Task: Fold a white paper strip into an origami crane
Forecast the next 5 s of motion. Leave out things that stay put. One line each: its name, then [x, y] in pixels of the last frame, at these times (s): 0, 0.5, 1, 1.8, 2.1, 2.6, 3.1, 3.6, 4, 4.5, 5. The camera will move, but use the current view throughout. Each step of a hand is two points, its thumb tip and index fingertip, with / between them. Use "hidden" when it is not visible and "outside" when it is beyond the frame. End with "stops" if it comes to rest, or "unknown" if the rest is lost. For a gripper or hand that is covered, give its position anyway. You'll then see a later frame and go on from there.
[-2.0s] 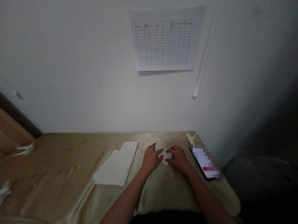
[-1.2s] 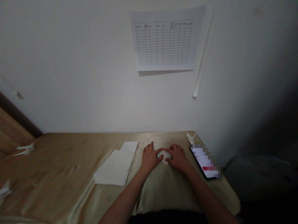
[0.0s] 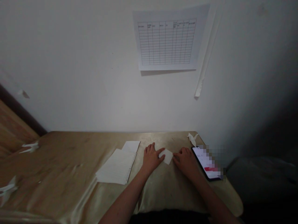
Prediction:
left hand: [164, 156]/[164, 148] [164, 156]/[164, 148] [163, 156]/[162, 151] [158, 163]/[158, 158] [160, 160]/[161, 155] [163, 156]/[164, 150] [159, 162]/[160, 157] [159, 161]/[161, 154] [162, 154]/[164, 148] stops
right hand: [174, 157]/[174, 155] [168, 154]/[165, 150] [168, 154]/[165, 149] [168, 154]/[166, 149] [168, 154]/[165, 149] [168, 154]/[165, 149] [168, 154]/[166, 149] [168, 154]/[165, 148] [168, 154]/[165, 148] [172, 154]/[169, 151] [176, 158]/[174, 155]

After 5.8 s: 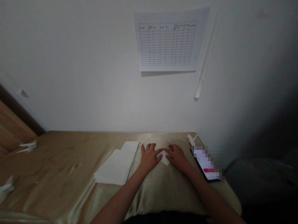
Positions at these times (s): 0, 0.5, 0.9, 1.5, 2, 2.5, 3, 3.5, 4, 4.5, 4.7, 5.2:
left hand: [162, 155]/[163, 149] [159, 158]/[160, 154] [156, 161]/[158, 158] [157, 161]/[157, 159] [156, 161]/[156, 157] [160, 164]/[160, 156] [161, 167]/[160, 158] stops
right hand: [168, 156]/[164, 149] [167, 155]/[164, 149] [167, 156]/[164, 149] [172, 158]/[174, 157] [172, 158]/[173, 154] [172, 160]/[170, 158] [172, 159]/[170, 157] [172, 158]/[170, 157] [171, 157]/[169, 157] [167, 155]/[166, 155] stops

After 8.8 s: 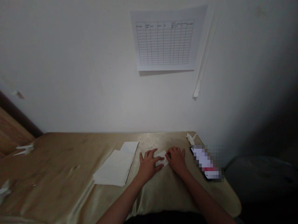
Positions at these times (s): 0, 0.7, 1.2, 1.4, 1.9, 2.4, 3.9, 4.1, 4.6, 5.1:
right hand: [167, 154]/[167, 154] [168, 154]/[168, 154] [169, 154]/[168, 155] [169, 154]/[169, 155] [169, 154]/[168, 155] [167, 158]/[168, 155] [165, 161]/[167, 156] [167, 158]/[168, 156] [170, 154]/[169, 153] [170, 155]/[169, 154]

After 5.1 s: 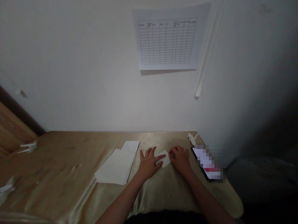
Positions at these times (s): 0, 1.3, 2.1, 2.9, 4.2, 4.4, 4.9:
left hand: [162, 163]/[165, 155] [162, 163]/[164, 155] [155, 163]/[157, 156] [157, 158]/[157, 158] [158, 158]/[161, 153] stops
right hand: [171, 154]/[170, 153] [165, 163]/[168, 153] [167, 165]/[164, 154] [167, 164]/[163, 159] [166, 160]/[162, 157] stops

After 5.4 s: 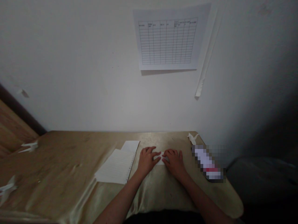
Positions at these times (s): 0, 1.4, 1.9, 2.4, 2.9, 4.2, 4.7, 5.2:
left hand: [160, 158]/[161, 154] [156, 159]/[161, 153] [155, 159]/[161, 153] [156, 158]/[158, 154] [155, 155]/[158, 155] [162, 166]/[158, 155] [160, 163]/[157, 153] [155, 155]/[157, 153]
right hand: [164, 158]/[163, 157] [170, 163]/[163, 158] [173, 165]/[163, 157] [170, 165]/[165, 157] [168, 163]/[164, 156] stops

